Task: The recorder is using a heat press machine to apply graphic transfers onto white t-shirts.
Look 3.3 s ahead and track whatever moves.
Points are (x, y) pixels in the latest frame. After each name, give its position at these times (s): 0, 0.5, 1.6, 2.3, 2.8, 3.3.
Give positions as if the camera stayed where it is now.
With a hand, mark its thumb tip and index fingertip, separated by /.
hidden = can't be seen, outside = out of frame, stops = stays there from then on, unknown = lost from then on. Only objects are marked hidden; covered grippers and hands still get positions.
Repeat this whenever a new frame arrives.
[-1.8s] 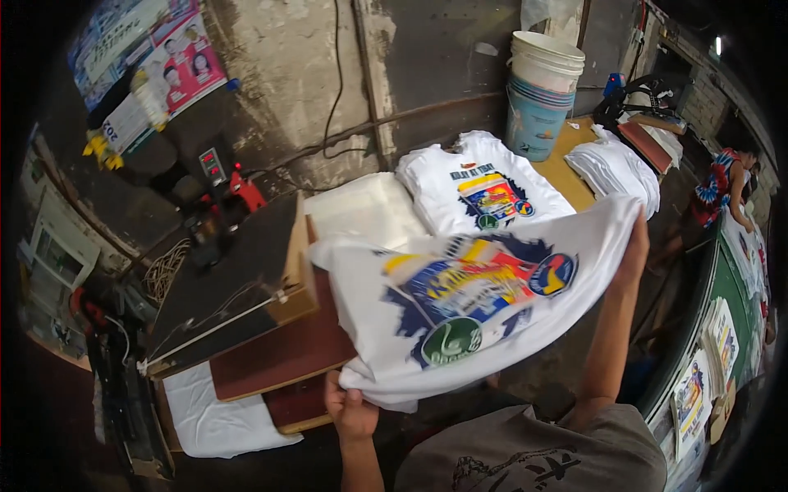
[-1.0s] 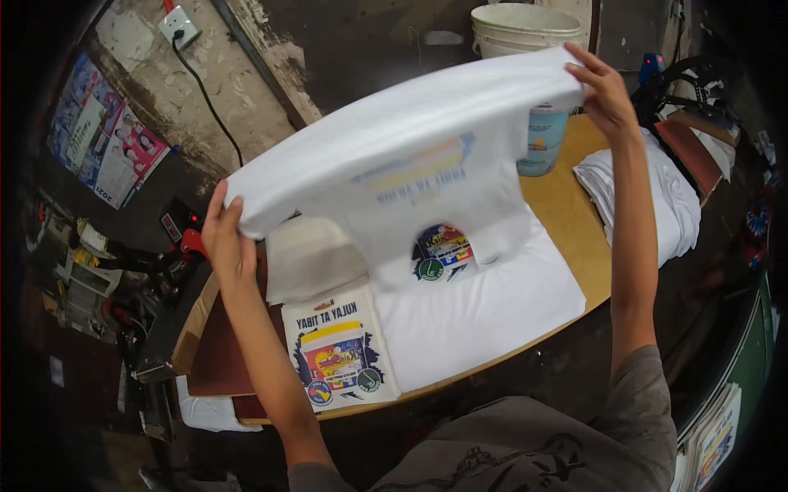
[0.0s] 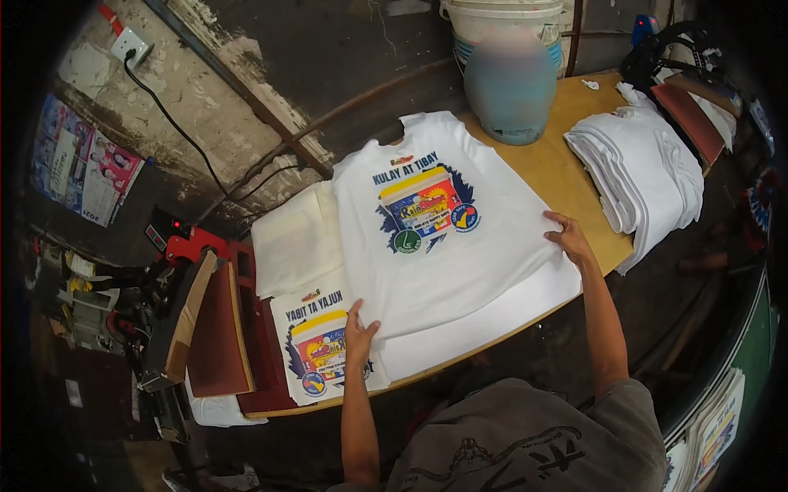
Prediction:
white shirt with colorful print: (441, 234) (446, 251) (434, 258) (434, 258) (434, 258) hidden
plain white shirt: (219, 411) (219, 411) (219, 411) (219, 411) (219, 411) (212, 366)
left hand: (378, 321)/(363, 302) (377, 359)/(371, 339) (366, 480)/(360, 471) (309, 473)/(307, 466) (226, 402)/(224, 399) (212, 317)/(210, 317)
right hand: (546, 238)/(544, 219) (570, 264)/(564, 237) (408, 358)/(402, 334) (423, 352)/(422, 324) (341, 397)/(336, 388) (243, 445)/(236, 439)

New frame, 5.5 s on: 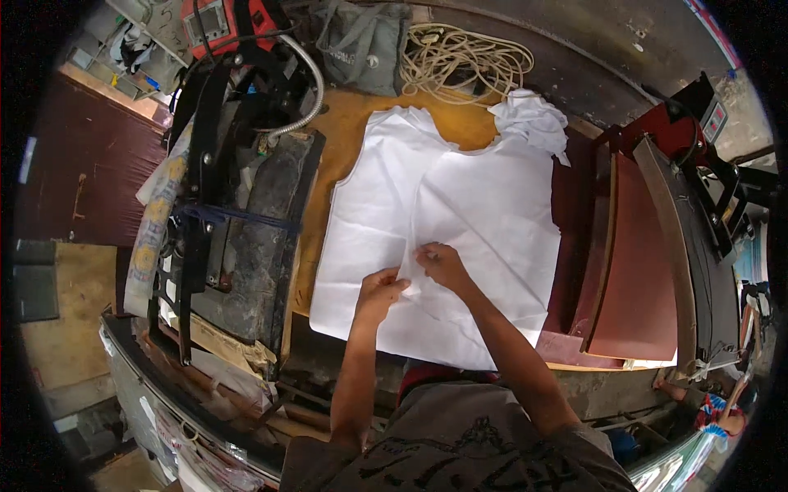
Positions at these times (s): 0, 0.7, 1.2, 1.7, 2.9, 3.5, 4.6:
plain white shirt: (433, 240) (431, 241) (434, 234) (405, 309) (575, 450) (631, 464) (598, 373)
left hand: (407, 285)/(405, 275) (396, 251)/(401, 257) (411, 235)/(411, 236) (292, 358)/(281, 352) (541, 456)/(543, 452) (611, 456)/(609, 450) (541, 351)/(558, 327)
right hand: (415, 257)/(418, 253) (433, 280)/(428, 279) (415, 252)/(418, 248) (502, 184)/(506, 180) (592, 454)/(594, 454) (673, 429)/(676, 426) (644, 365)/(647, 358)

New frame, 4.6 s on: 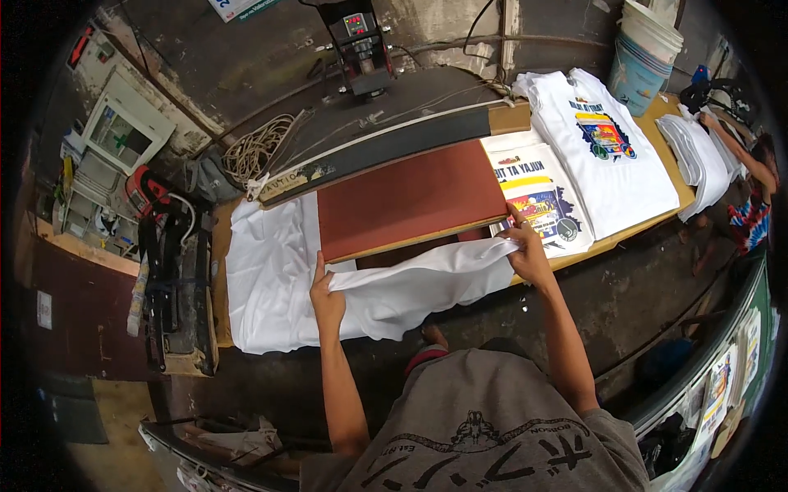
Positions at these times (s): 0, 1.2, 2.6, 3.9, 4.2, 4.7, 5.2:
plain white shirt: (419, 283) (419, 252) (433, 287) (407, 230) (407, 217) (413, 219) (414, 204)
left hand: (332, 286)/(335, 261) (305, 257)/(312, 254) (341, 335)/(341, 328) (269, 213)/(259, 190) (284, 174)/(282, 164) (300, 175)/(305, 175) (295, 265)/(284, 247)
right hand: (504, 247)/(496, 238) (527, 192)/(520, 194) (537, 282)/(537, 278) (533, 141)/(525, 106) (500, 97)/(500, 81) (496, 113)/(499, 107) (530, 200)/(525, 183)

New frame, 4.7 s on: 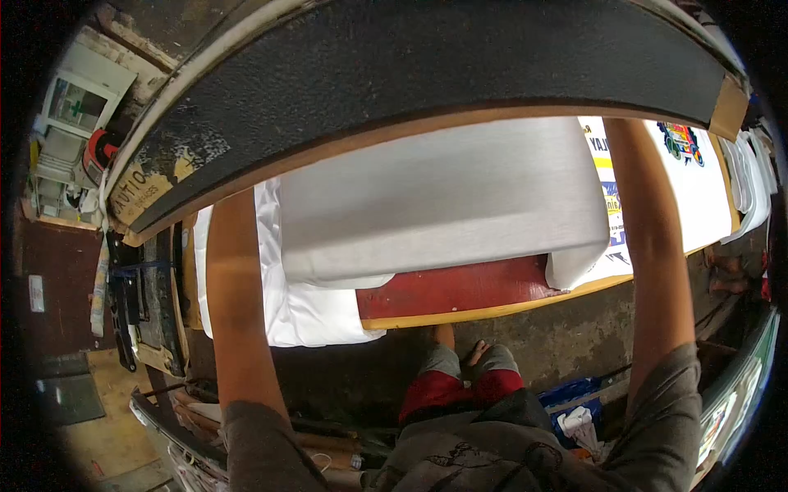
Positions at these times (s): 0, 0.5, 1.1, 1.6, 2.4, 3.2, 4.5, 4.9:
plain white shirt: (437, 197) (446, 178) (443, 179) (443, 179) (449, 197) (428, 195) (454, 210) (426, 177)
left hand: (275, 125)/(286, 123) (259, 267)/(245, 236) (261, 275)/(254, 248) (263, 280)/(256, 253) (316, 188)/(339, 184) (270, 212)/(267, 178) (289, 132)/(302, 118) (297, 77)/(332, 69)
right hand: (572, 65)/(570, 60) (619, 209)/(616, 180) (620, 226)/(619, 188) (618, 231)/(618, 192) (597, 185)/(588, 180) (606, 172)/(594, 129) (621, 188)/(618, 179) (635, 183)/(636, 181)

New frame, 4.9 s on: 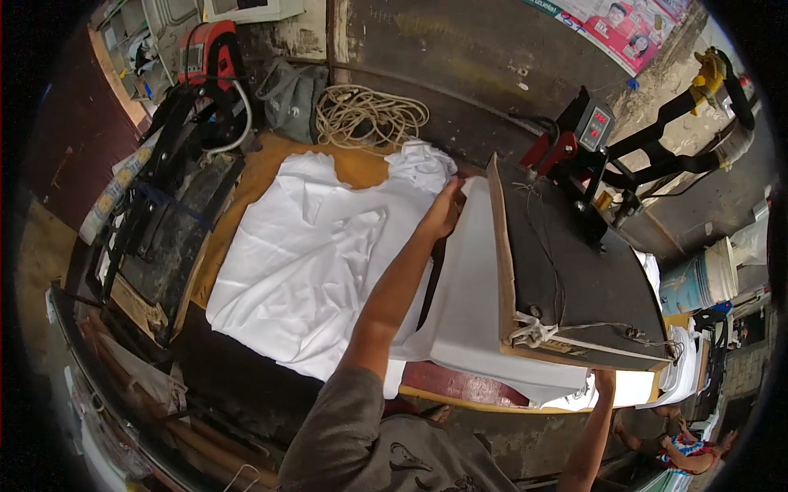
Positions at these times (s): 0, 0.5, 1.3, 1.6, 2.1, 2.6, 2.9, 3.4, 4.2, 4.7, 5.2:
plain white shirt: (470, 295) (465, 311) (481, 362) stops
graphic transfer sheet: (598, 369) (598, 369) (598, 369) (603, 380) (601, 378) (611, 383) (640, 406) (653, 432) (553, 383) (549, 337) (578, 380)
left hand: (452, 176)/(469, 183) (416, 294)/(419, 262) (399, 433)/(404, 424) (441, 453)/(449, 447) (457, 457)/(464, 451) (506, 440)/(508, 432) (554, 401)/(542, 389) (599, 390)/(610, 366) (455, 353)/(452, 324) (466, 311)/(465, 279) (476, 382)/(493, 361)
right hand: (595, 356)/(596, 354) (594, 362)/(595, 357) (547, 360)/(548, 351) (529, 364)/(528, 366) (535, 363)/(532, 360) (575, 362)/(570, 360) (627, 399)/(622, 395) (647, 432)/(649, 420) (563, 365)/(573, 341) (563, 320)/(576, 298) (546, 375)/(561, 355)

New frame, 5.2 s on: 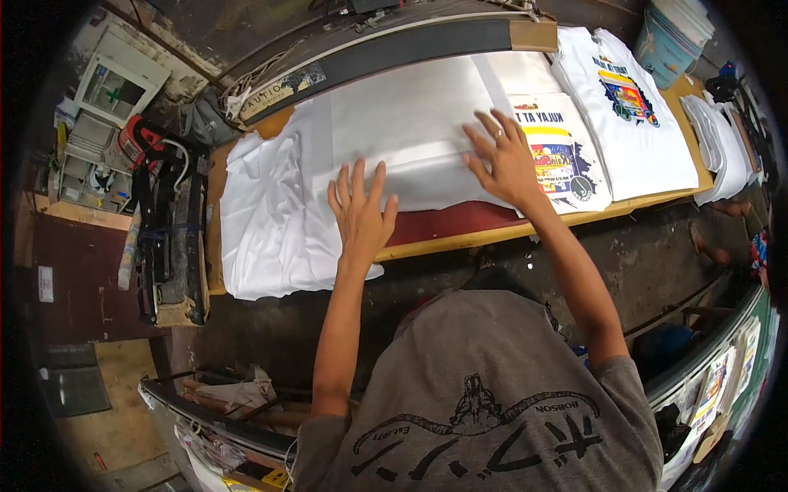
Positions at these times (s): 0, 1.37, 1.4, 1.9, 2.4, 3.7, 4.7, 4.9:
graphic transfer sheet: (412, 113) (397, 120) (397, 120) (397, 120) (397, 120) hidden hidden hidden
black heat press lid with handle: (382, 43) (382, 43) (382, 43) (382, 43) (381, 61) (414, 95) (394, 93) (392, 97)
left hand: (390, 199)/(381, 168) (380, 207)/(365, 173) (378, 207)/(362, 174) (352, 316)/(341, 302) (360, 387)/(351, 377) (387, 90)/(393, 66) (351, 96)/(356, 96) (345, 101)/(351, 100)
right hand: (466, 157)/(465, 126) (478, 182)/(479, 146) (482, 183)/(483, 145) outside unknown

